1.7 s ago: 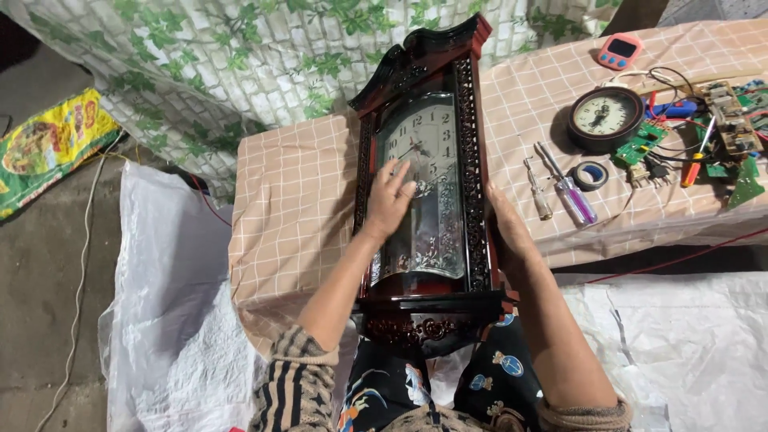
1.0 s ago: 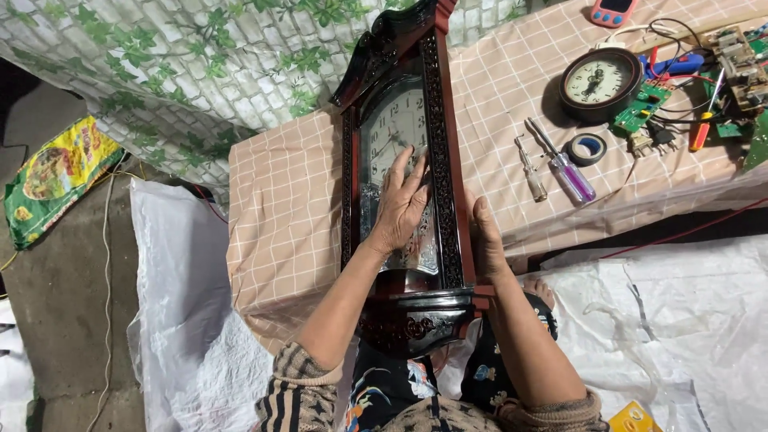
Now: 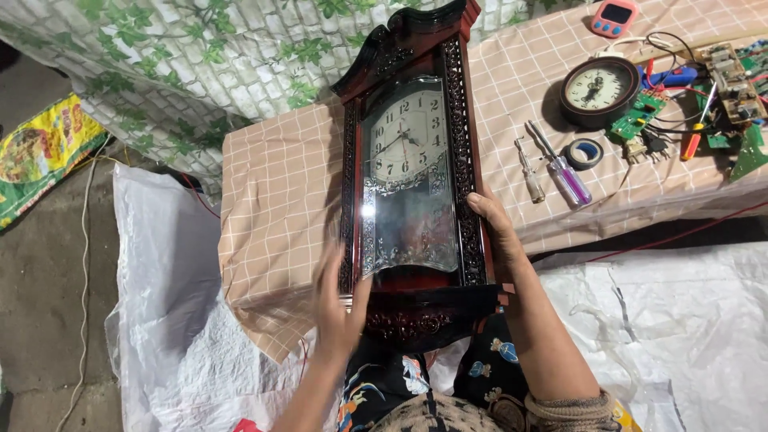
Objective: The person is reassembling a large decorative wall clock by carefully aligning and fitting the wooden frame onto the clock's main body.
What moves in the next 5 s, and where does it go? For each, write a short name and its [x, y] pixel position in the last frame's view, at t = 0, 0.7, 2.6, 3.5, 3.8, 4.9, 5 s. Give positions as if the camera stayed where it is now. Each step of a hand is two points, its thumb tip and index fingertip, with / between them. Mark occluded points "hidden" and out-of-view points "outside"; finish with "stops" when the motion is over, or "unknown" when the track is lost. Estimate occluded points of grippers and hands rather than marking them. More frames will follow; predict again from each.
large dark red wooden wall clock: [410, 178] [388, 194] [380, 191] stops
left hand: [369, 276]/[349, 245] [385, 345]/[417, 305] [407, 303]/[391, 284] [374, 284]/[383, 224] [380, 286]/[388, 225] [390, 291]/[388, 233] [391, 291]/[387, 234]
right hand: [475, 201]/[471, 176] [451, 221]/[440, 219] [384, 242]/[412, 210] [397, 226]/[402, 217] [440, 212]/[435, 209] [544, 192]/[551, 177] [540, 189]/[549, 180]

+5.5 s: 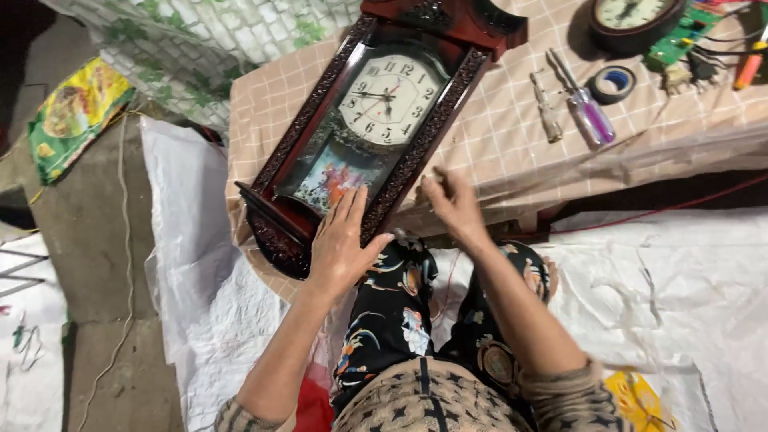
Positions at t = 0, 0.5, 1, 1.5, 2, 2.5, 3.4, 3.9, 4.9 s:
large dark red wooden wall clock: [366, 137] [372, 146] [376, 148] [379, 146] [386, 148] [382, 149] [384, 142] [406, 131] [405, 123]
left hand: [384, 236]/[359, 186] [262, 220]/[227, 238] [269, 248]/[289, 236] [258, 235]/[261, 225] [262, 201]/[267, 204] [314, 139]/[293, 138] [325, 142]/[310, 150] [340, 122]/[327, 137] [357, 111]/[342, 110]
right hand: [430, 179]/[435, 167] [402, 178]/[419, 179] [402, 179]/[426, 185] [406, 185]/[422, 188] [410, 180]/[426, 188] [400, 179]/[413, 187] [391, 172]/[408, 166] [412, 167]/[427, 159] [423, 164]/[433, 161]

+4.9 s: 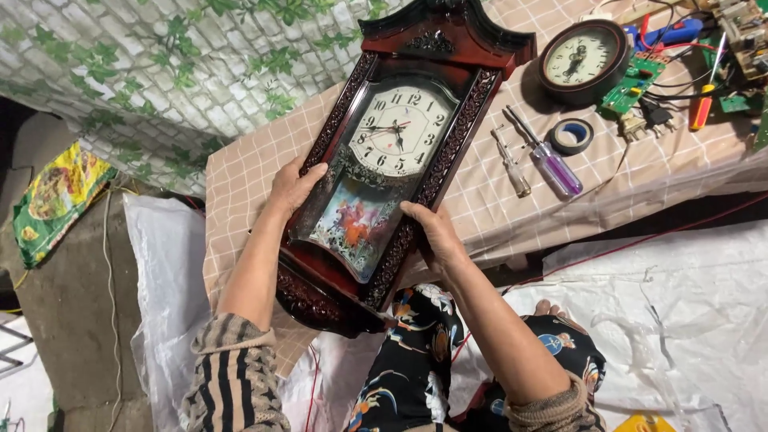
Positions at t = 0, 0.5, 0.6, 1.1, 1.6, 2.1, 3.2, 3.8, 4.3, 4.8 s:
large dark red wooden wall clock: [382, 170] [379, 161] [379, 165] [394, 158] [388, 163] [393, 159] [418, 146] [429, 148] [417, 152] [422, 154]
left hand: [332, 168]/[318, 167] [350, 192]/[319, 152] [392, 243]/[361, 183] [408, 318]/[394, 286] [343, 282]/[358, 266] [400, 354]/[408, 347] [378, 242]/[381, 171] [381, 243]/[376, 166] [366, 244]/[363, 164] [389, 248]/[368, 165]
right hand: [404, 209]/[416, 202] [419, 190]/[414, 189] [427, 178]/[415, 181] [448, 179]/[424, 166] [457, 176]/[422, 172] [449, 180]/[421, 176] [454, 184]/[420, 171] [476, 181]/[436, 165] stops

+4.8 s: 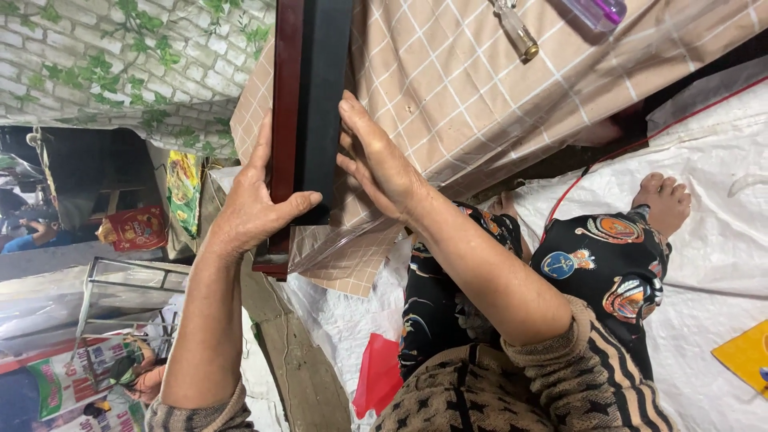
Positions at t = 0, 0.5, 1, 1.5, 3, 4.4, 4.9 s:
large dark red wooden wall clock: [306, 78] [311, 80] [318, 83] [319, 88] [314, 103] [316, 99] [316, 108]
left hand: [323, 198]/[274, 111] [376, 287]/[374, 260] [321, 222]/[333, 199] [335, 268]/[325, 258] [307, 246]/[282, 171] [329, 248]/[352, 212] [348, 254]/[366, 227]
right hand: [336, 91]/[336, 81] [348, 106]/[332, 84] [353, 103]/[330, 85] [357, 104]/[343, 81] [338, 112]/[333, 86] [383, 99]/[366, 100] [365, 127]/[373, 130]

